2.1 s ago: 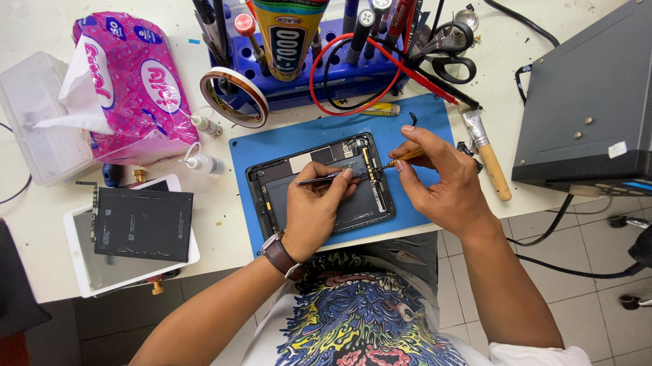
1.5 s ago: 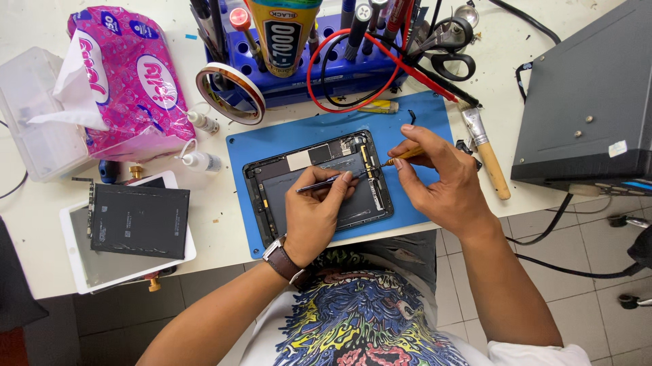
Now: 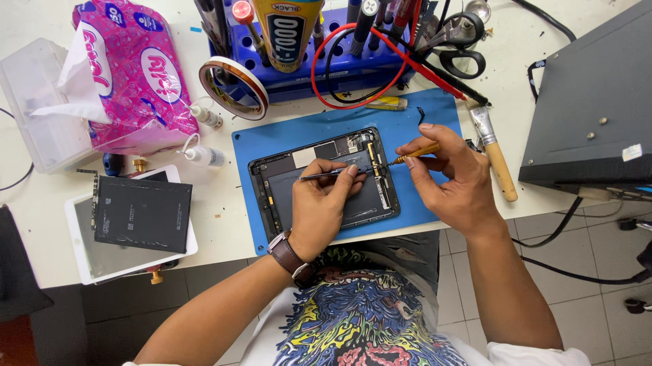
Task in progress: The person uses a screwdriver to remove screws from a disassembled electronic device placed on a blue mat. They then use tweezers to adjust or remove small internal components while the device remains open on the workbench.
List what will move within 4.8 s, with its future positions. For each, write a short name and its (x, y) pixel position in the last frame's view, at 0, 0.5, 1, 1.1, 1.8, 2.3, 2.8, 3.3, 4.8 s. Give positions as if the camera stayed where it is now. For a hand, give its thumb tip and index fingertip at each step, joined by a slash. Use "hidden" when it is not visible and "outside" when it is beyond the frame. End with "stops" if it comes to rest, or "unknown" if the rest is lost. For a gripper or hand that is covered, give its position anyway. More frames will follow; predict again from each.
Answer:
gold precision screwdriver: (419, 153) (419, 156) (415, 154) (417, 155) (418, 151) (420, 149) (427, 143) (419, 153) (413, 148)
left hand: (356, 168)/(351, 168) (358, 169)/(353, 166) (359, 169)/(354, 166) (358, 169)/(354, 167) (353, 165)/(351, 163) (346, 158)/(344, 158) stops
right hand: (410, 161)/(419, 127) (407, 160)/(412, 131) (407, 159)/(408, 128) (408, 160)/(410, 126) (410, 154)/(416, 120) (412, 154)/(429, 114) (421, 148)/(440, 104) (410, 160)/(419, 130) (406, 154)/(409, 123)

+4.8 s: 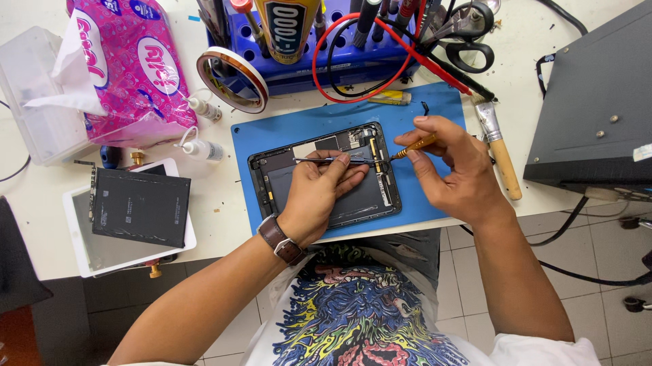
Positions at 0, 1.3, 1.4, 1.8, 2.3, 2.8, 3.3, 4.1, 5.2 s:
gold precision screwdriver: (417, 145) (483, 127) (485, 126) (508, 133) (517, 131) (512, 135) (478, 141) (430, 132) (421, 133)
metal tweezers: (330, 160) (352, 140) (354, 138) (381, 142) (402, 148) (412, 160) (347, 194) (339, 160) (340, 162)
left hand: (345, 154)/(346, 153) (368, 134)/(364, 135) (369, 134)/(367, 132) (401, 140)/(410, 134) (430, 144)/(432, 139) (449, 142)/(449, 141) (373, 166)/(389, 140) (351, 159)/(373, 149) (352, 159)/(374, 148)
right hand: (410, 151)/(414, 119) (470, 125)/(525, 84) (474, 124)/(527, 85) (505, 131)/(580, 93) (514, 131)/(592, 90) (500, 134)/(573, 94) (470, 138)/(525, 100) (421, 132)/(455, 96) (412, 133)/(436, 99)

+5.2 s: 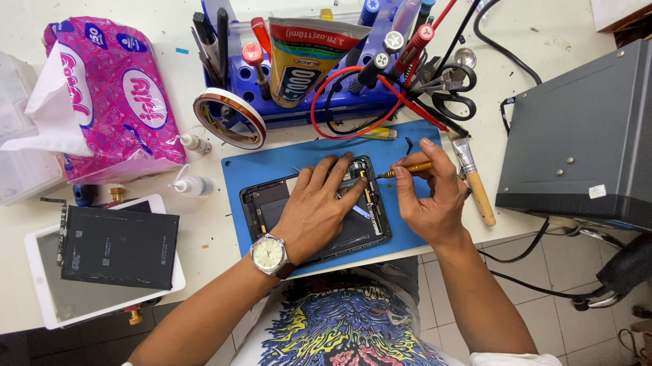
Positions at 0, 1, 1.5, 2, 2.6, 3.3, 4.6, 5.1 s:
gold precision screwdriver: (410, 169) (400, 168) (394, 173) (400, 177) (415, 193) (420, 190) (412, 190) (414, 189)
metal tweezers: (332, 193) (331, 193) (333, 192) (324, 178) (325, 179) (333, 182) stops
opened black tablet chassis: (316, 212) (315, 212) (317, 212) (317, 214) (319, 218) (326, 222) stops
left hand: (344, 190)/(364, 179) (344, 191)/(364, 181) (343, 189)/(363, 178) (341, 175)/(339, 160) (347, 170)/(343, 168) (355, 176)/(350, 176) (350, 185)/(352, 182) (350, 187)/(353, 182)
right hand: (401, 168)/(424, 140) (391, 170)/(398, 141) (394, 174)/(386, 148) (398, 175)/(396, 147) (416, 198)/(422, 186) (420, 194)/(423, 172) (408, 194)/(418, 167) (408, 192)/(415, 167)

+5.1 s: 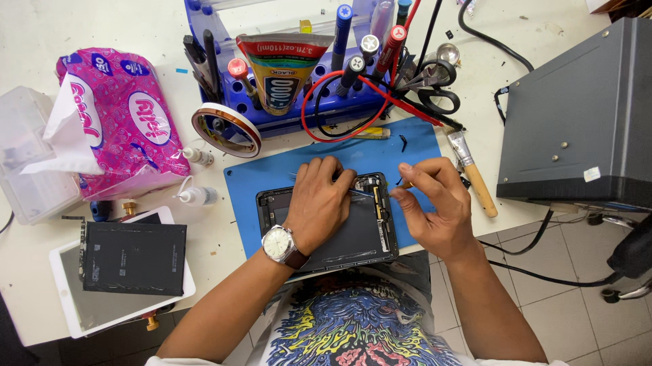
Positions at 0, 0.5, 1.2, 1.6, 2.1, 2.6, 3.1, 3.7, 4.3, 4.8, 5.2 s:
gold precision screwdriver: (404, 185) (408, 185) (403, 187) (420, 173) (418, 165) (407, 171) (416, 165) (411, 168) (395, 177) stops
metal tweezers: (332, 187) (332, 187) (333, 187) (332, 185) (342, 200) (339, 201) (336, 193) stops
left hand: (348, 188)/(349, 182) (350, 186)/(348, 183) (351, 186)/(349, 181) (352, 180)/(351, 179) (369, 195)/(365, 191) (370, 192)/(367, 189) (359, 192)/(360, 177) (358, 191)/(359, 176) stops
right hand: (400, 188)/(403, 163) (401, 189)/(406, 162) (402, 185)/(406, 155) (421, 175)/(434, 143) (419, 167)/(445, 132) (406, 173)/(427, 137) (417, 165)/(436, 134) (410, 167)/(422, 139) (394, 177)/(390, 157) (395, 170)/(396, 150) (403, 169)/(398, 151)

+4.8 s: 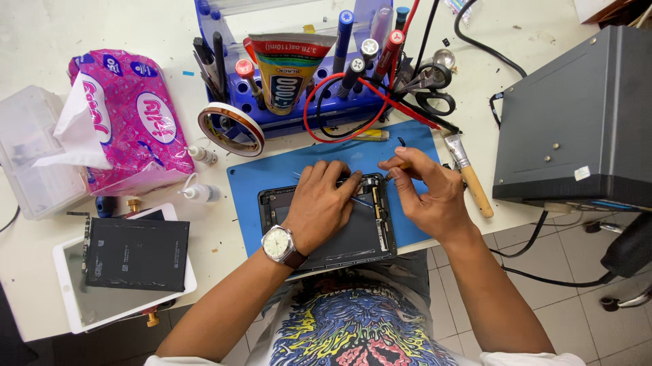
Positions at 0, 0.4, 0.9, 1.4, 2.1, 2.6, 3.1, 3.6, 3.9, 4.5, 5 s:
left hand: (356, 190)/(359, 176) (352, 190)/(358, 177) (339, 193)/(356, 167) stops

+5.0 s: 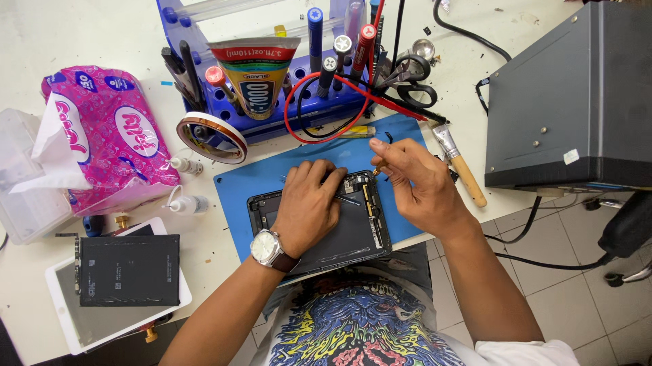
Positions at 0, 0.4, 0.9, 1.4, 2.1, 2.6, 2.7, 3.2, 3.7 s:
gold precision screwdriver: (380, 168) (387, 167) (413, 153) (400, 156) (411, 167) (455, 168) (462, 171) (464, 177) (456, 181)
left hand: (330, 195)/(345, 171) (330, 197)/(346, 172) (339, 187)/(346, 172) (355, 188)/(351, 184) (355, 188)/(348, 173) (348, 183)/(330, 171) (346, 177)/(328, 170) stops
right hand: (383, 165)/(368, 142) (384, 170)/(380, 145) (416, 153)/(431, 122) (404, 154)/(420, 124) (410, 162)/(426, 132) (467, 162)/(498, 139) (476, 163)/(505, 145) (475, 169)/(506, 153) (466, 173)/(493, 159)

